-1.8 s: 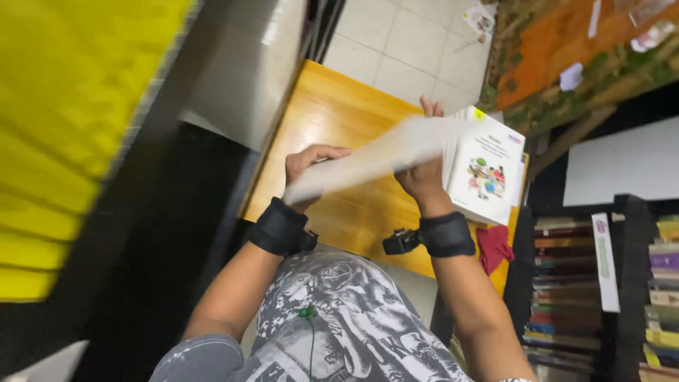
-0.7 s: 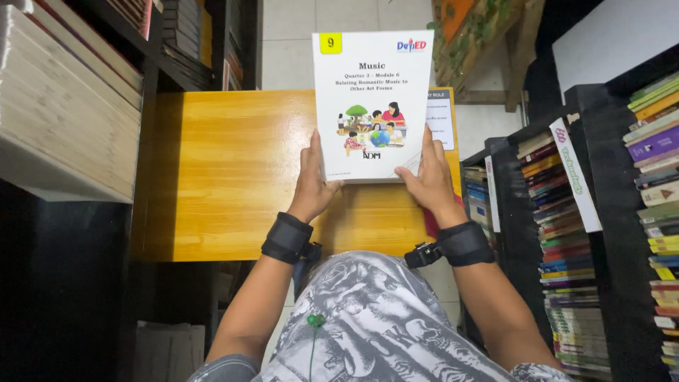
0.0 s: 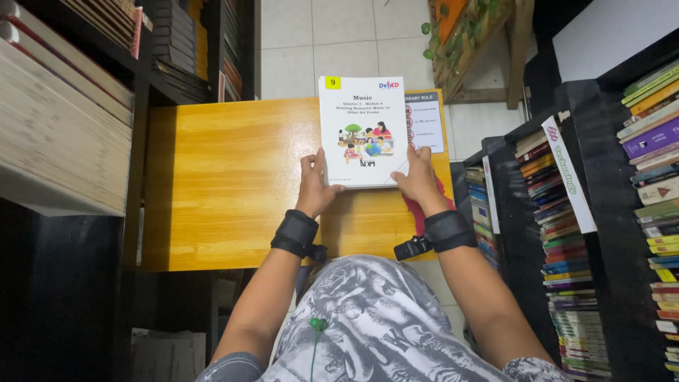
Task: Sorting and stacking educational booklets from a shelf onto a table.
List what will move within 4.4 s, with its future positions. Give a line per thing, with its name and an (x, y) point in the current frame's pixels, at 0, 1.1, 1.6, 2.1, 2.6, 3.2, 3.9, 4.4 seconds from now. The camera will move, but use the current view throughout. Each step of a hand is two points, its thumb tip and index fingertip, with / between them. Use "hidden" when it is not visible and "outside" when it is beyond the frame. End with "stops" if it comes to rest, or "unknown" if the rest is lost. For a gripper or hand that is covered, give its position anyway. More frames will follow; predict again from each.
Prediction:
white Music Module 6 booklet: hidden hidden hidden hidden hidden (77, 185) (206, 110) (324, 103)
left hand: (342, 189)/(319, 148) (343, 189)/(322, 150) (252, 203)/(227, 176) (103, 212)/(26, 228) (117, 202)/(115, 200) (108, 234)/(80, 208) (195, 189)/(167, 165) (292, 183)/(251, 136)
right hand: (393, 175)/(409, 144) (399, 173)/(408, 141) (371, 172)/(378, 141) (181, 186)/(149, 162) (51, 183)/outside (68, 192)/(10, 136) (260, 157)/(268, 103) (357, 160)/(389, 116)

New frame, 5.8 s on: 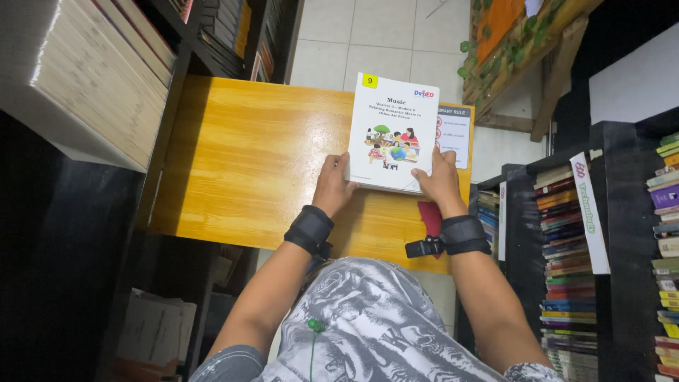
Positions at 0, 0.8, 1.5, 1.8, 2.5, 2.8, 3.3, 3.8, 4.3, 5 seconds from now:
white Music Module 6 booklet: (394, 134) (394, 132) (374, 135) (374, 135) (374, 135) (374, 135) (374, 135) (374, 135) hidden hidden
white Arts Module 3 booklet: hidden hidden hidden hidden hidden (160, 109) (198, 152) (236, 104) (344, 100) (422, 119)
left hand: (356, 185)/(347, 152) (355, 184)/(350, 156) (262, 193)/(248, 173) (166, 187)/(116, 175) (154, 165)/(143, 155) (174, 167)/(163, 156) (157, 192)/(146, 176) (193, 184)/(178, 156) (292, 180)/(264, 126) (375, 184)/(368, 140)
right hand: (414, 172)/(431, 144) (416, 172)/(434, 141) (339, 174)/(339, 150) (239, 170)/(221, 146) (98, 121)/(19, 84) (95, 124)/(28, 109) (134, 120)/(95, 82) (255, 138)/(267, 128) (374, 157)/(398, 134) (447, 164)/(468, 138)

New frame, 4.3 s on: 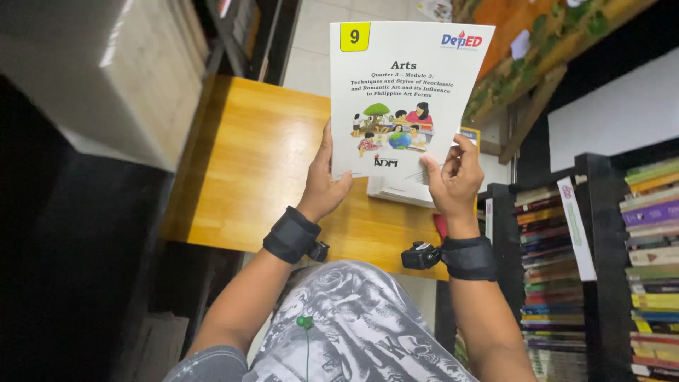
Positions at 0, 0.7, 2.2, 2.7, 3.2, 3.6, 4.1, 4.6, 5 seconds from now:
white Arts Module 3 booklet: (401, 104) (454, 131) (439, 142) (443, 142) (431, 134) stops
left hand: (346, 173)/(328, 119) (409, 186)/(408, 145) (405, 183)/(401, 159) (404, 186)/(403, 161) (339, 183)/(330, 152) (217, 166)/(176, 145) (192, 151)/(174, 145) (197, 147)/(178, 134) (199, 169)/(200, 138)
right hand: (426, 158)/(454, 138) (471, 174)/(493, 152) (458, 178)/(475, 155) (463, 178)/(478, 153) (460, 179)/(479, 152) (373, 149)/(377, 122) (183, 121)/(138, 69) (173, 82)/(123, 31) (217, 89)/(202, 46)

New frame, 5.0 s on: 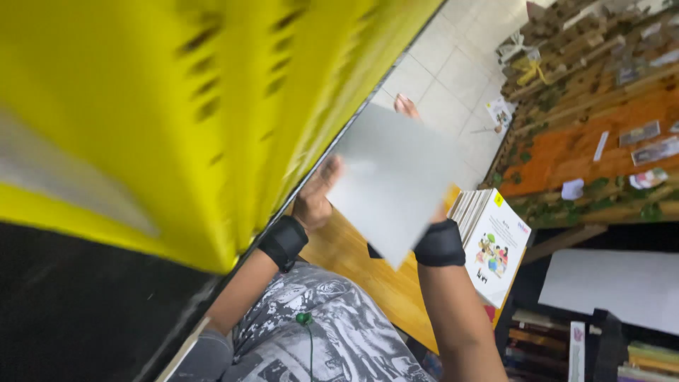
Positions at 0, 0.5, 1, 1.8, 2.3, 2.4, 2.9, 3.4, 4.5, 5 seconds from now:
white Music Module 8 booklet: (390, 180) (453, 166) (527, 209) (537, 278) (522, 270) (519, 270) (519, 273) (518, 268) stops
left hand: (318, 188)/(339, 167) (375, 202)/(384, 172) (446, 252)/(451, 201) (481, 303)/(497, 262) (473, 299)/(483, 257) (470, 298)/(479, 256) (473, 299)/(485, 264) (467, 292)/(477, 257) (349, 207)/(339, 176) (328, 173)/(303, 152)
right hand: (385, 143)/(397, 109) (448, 214)/(505, 190) (508, 271)/(561, 256) (528, 313)/(560, 303) (508, 307)/(533, 296) (507, 307)/(530, 296) (504, 308)/(529, 296) (506, 305)/(533, 295) (471, 253)/(488, 239) (384, 158)/(401, 111)

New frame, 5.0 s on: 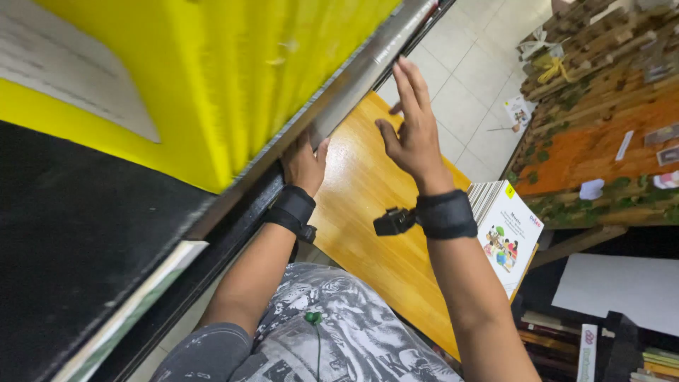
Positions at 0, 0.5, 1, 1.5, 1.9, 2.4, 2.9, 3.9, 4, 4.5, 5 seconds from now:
white Music Module 5 booklet: hidden (381, 122) (446, 199) (518, 191) (561, 234) (549, 243) (520, 247) (513, 247) stops
left hand: (329, 142)/(306, 121) (323, 160)/(329, 129) (385, 196)/(388, 181) (434, 220)/(441, 182) (483, 272)/(504, 221) (492, 277)/(511, 237) (477, 276)/(494, 239) (471, 270)/(476, 244) (470, 270)/(475, 245) (473, 270)/(477, 247) (473, 273)/(477, 251)
right hand: (379, 121)/(394, 70) (380, 109)/(391, 65) (453, 173)/(463, 151) (509, 255)/(540, 252) (551, 295)/(580, 293) (546, 296)/(569, 287) (518, 293)/(537, 280) (509, 291)/(529, 280) (509, 291)/(530, 280) stops

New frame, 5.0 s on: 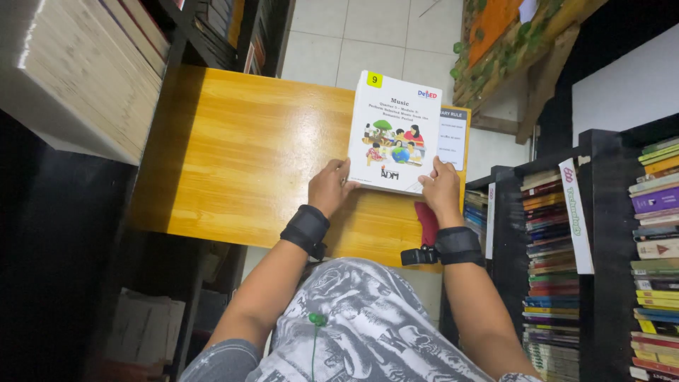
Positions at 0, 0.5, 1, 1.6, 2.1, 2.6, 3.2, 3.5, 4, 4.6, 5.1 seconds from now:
white Music Module 6 booklet: hidden hidden hidden (96, 105) (88, 110) (255, 90) (383, 86) (427, 98) (415, 113) stops
left hand: (356, 185)/(348, 161) (314, 190)/(309, 164) (155, 155)/(106, 140) (148, 148)/(127, 138) (132, 167)/(96, 141) (213, 163)/(215, 141) (326, 152)/(313, 117) (378, 163)/(359, 113) (378, 158)/(363, 117) (382, 151)/(364, 120) (382, 148)/(364, 123)
right hand: (420, 179)/(435, 157) (408, 181)/(415, 158) (260, 153)/(246, 130) (82, 120)/(11, 48) (158, 141)/(101, 90) (267, 127)/(284, 64) (409, 150)/(439, 112) (445, 157)/(475, 124) (435, 157)/(455, 125) stops

